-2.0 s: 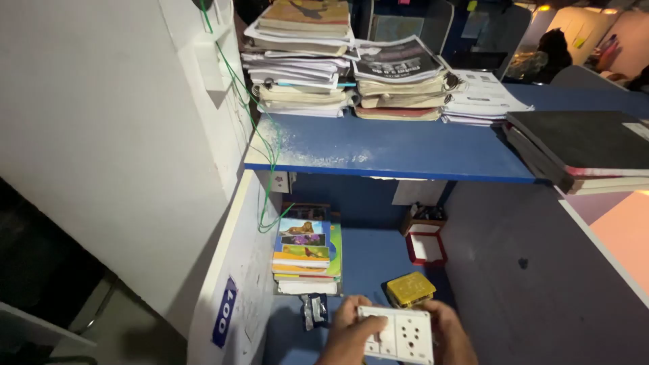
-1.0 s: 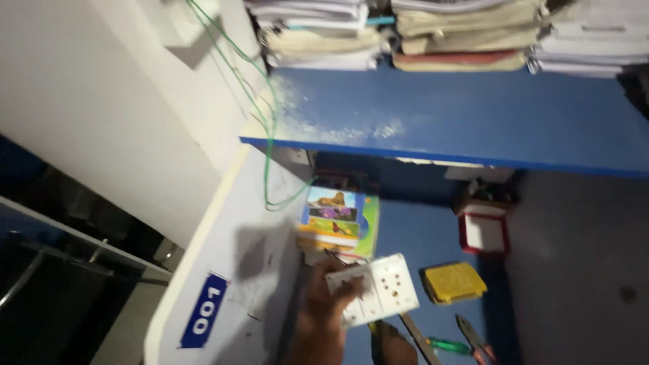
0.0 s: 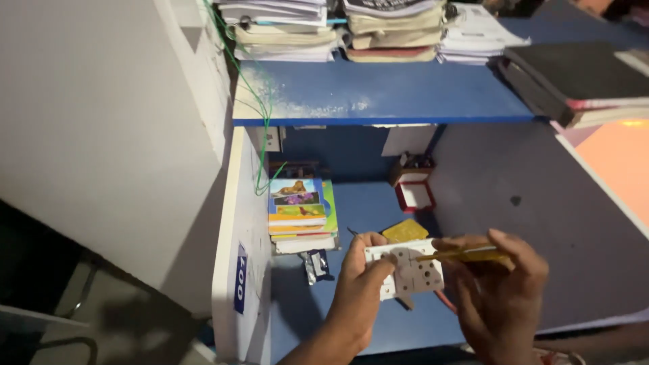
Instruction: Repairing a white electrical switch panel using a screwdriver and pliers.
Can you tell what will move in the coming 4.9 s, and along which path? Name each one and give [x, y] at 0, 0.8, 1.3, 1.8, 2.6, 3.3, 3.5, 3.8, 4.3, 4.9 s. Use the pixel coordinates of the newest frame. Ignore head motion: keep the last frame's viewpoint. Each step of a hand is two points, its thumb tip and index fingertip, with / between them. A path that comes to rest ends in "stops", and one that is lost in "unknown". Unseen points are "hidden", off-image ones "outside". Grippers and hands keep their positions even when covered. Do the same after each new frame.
white electrical switch panel: [405, 268] [406, 272] [405, 268] [397, 250] [398, 139] [390, 87] [387, 88] [386, 97] [392, 98] [389, 102]
yellow screwdriver: [464, 257] [476, 248] [490, 251] [489, 251] [427, 110] [395, 45] [387, 44] [375, 42] [372, 37] [390, 44]
left hand: [393, 260]/[390, 246] [393, 261]/[390, 250] [395, 257]/[392, 246] [388, 245]/[388, 230] [391, 138]/[390, 126] [385, 82]/[385, 70] [386, 86]/[386, 76] [384, 94]/[383, 83] [390, 97]/[385, 87] [383, 103]/[382, 91]
right hand: [452, 265]/[497, 234] [435, 258]/[476, 227] [437, 257]/[484, 231] [433, 266]/[452, 253] [427, 150]/[422, 136] [407, 70]/[407, 72] [399, 75]/[411, 78] [403, 82]/[402, 80] [402, 88]/[406, 85] [404, 96]/[409, 91]

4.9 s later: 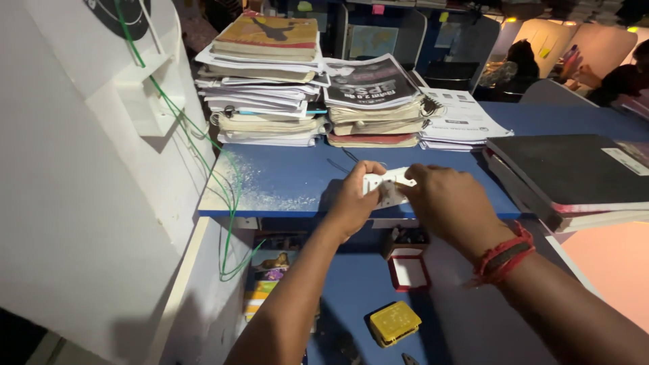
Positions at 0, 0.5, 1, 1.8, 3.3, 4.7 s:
right hand: [411, 192]/[415, 185] [413, 193]/[412, 185] [410, 192]/[414, 191] [412, 198]/[408, 186] [411, 195]/[414, 192] [402, 203]/[390, 175]

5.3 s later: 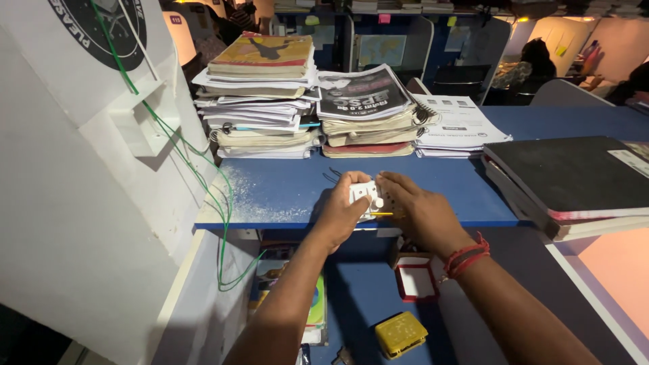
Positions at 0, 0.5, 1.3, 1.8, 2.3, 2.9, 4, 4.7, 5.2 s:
yellow screwdriver: [389, 214] [398, 233] [399, 236] [411, 228] [406, 207] [406, 222] [411, 214] [395, 232] [393, 230]
right hand: [392, 219]/[380, 180] [392, 236]/[386, 216] [383, 231]/[382, 218] [415, 235]/[413, 225] [403, 213]/[406, 198] [401, 225]/[404, 214] [405, 222]/[407, 206] [391, 239]/[395, 223] [391, 241]/[390, 222]

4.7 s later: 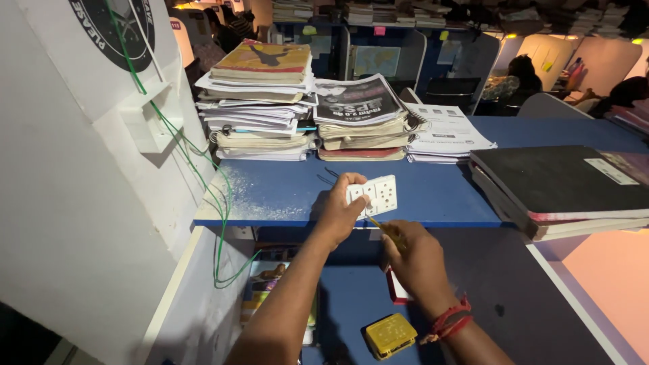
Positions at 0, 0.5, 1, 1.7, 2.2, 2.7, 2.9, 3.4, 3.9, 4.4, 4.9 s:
white electrical switch panel: [371, 196] [372, 195] [371, 195] [372, 195] [373, 195] [374, 196] [376, 196] [375, 195] [376, 196] [376, 196] [383, 227]
yellow screwdriver: [388, 232] [386, 230] [395, 227] [394, 206] [383, 196] [383, 197] [389, 198] [387, 199] [385, 198] [393, 201] [436, 229]
left hand: [367, 199]/[364, 184] [367, 199]/[365, 183] [367, 198]/[365, 183] [368, 198]/[365, 182] [367, 197]/[363, 183] [369, 199]/[366, 182] [371, 200]/[367, 183] [371, 198]/[366, 181] [371, 198]/[366, 182] [371, 200]/[367, 182] [372, 230]/[362, 201]
right hand: [385, 238]/[388, 224] [384, 240]/[384, 223] [393, 235]/[393, 220] [391, 212]/[388, 198] [399, 206]/[387, 195] [390, 202]/[391, 200] [391, 198]/[395, 198] [390, 206]/[389, 199] [391, 206]/[390, 201] [395, 199]/[392, 206] [420, 234]/[414, 230]

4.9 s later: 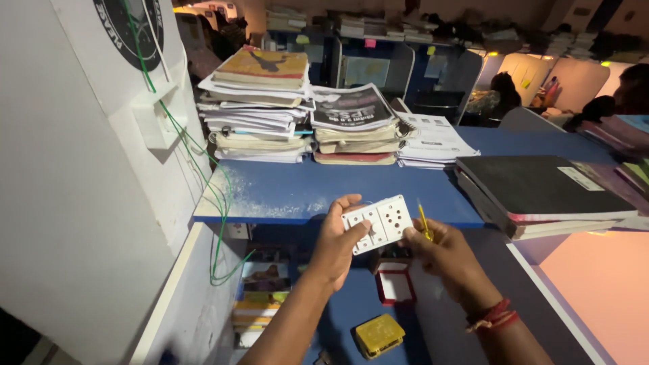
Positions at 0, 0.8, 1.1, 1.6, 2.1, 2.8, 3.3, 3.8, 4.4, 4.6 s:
white electrical switch panel: [378, 224] [380, 256] [371, 268] [367, 269] [369, 265] [365, 264] [371, 267] [372, 269] [373, 271] [373, 275]
yellow screwdriver: [426, 227] [433, 256] [426, 261] [424, 261] [425, 260] [405, 310] [394, 298] [396, 302] [396, 305] [402, 313]
left hand: [368, 225]/[360, 199] [343, 270]/[364, 258] [334, 281]/[366, 259] [333, 291]/[358, 264] [337, 282]/[357, 259] [338, 288]/[349, 263] [349, 293]/[359, 270] [353, 298]/[361, 274] stops
right hand: [412, 231]/[406, 228] [417, 263]/[401, 265] [411, 271]/[393, 270] [409, 271]/[391, 267] [408, 268]/[392, 264] [405, 326]/[398, 287] [417, 330]/[399, 302] [406, 322]/[405, 298] stops

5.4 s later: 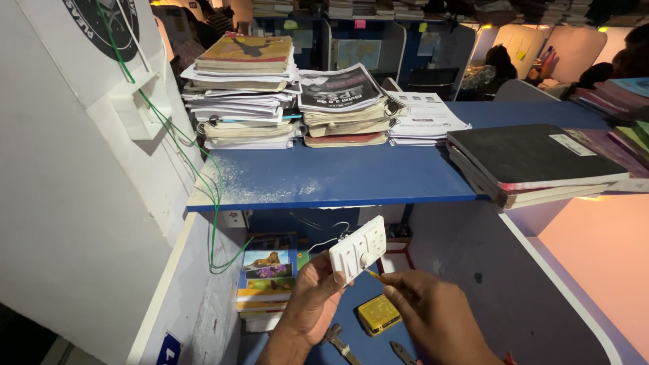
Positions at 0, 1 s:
white electrical switch panel: [358, 249] [354, 272]
yellow screwdriver: [379, 278] [373, 301]
left hand: [341, 275]/[349, 255] [337, 287]/[341, 270]
right hand: [384, 290]/[386, 277] [382, 312]/[376, 312]

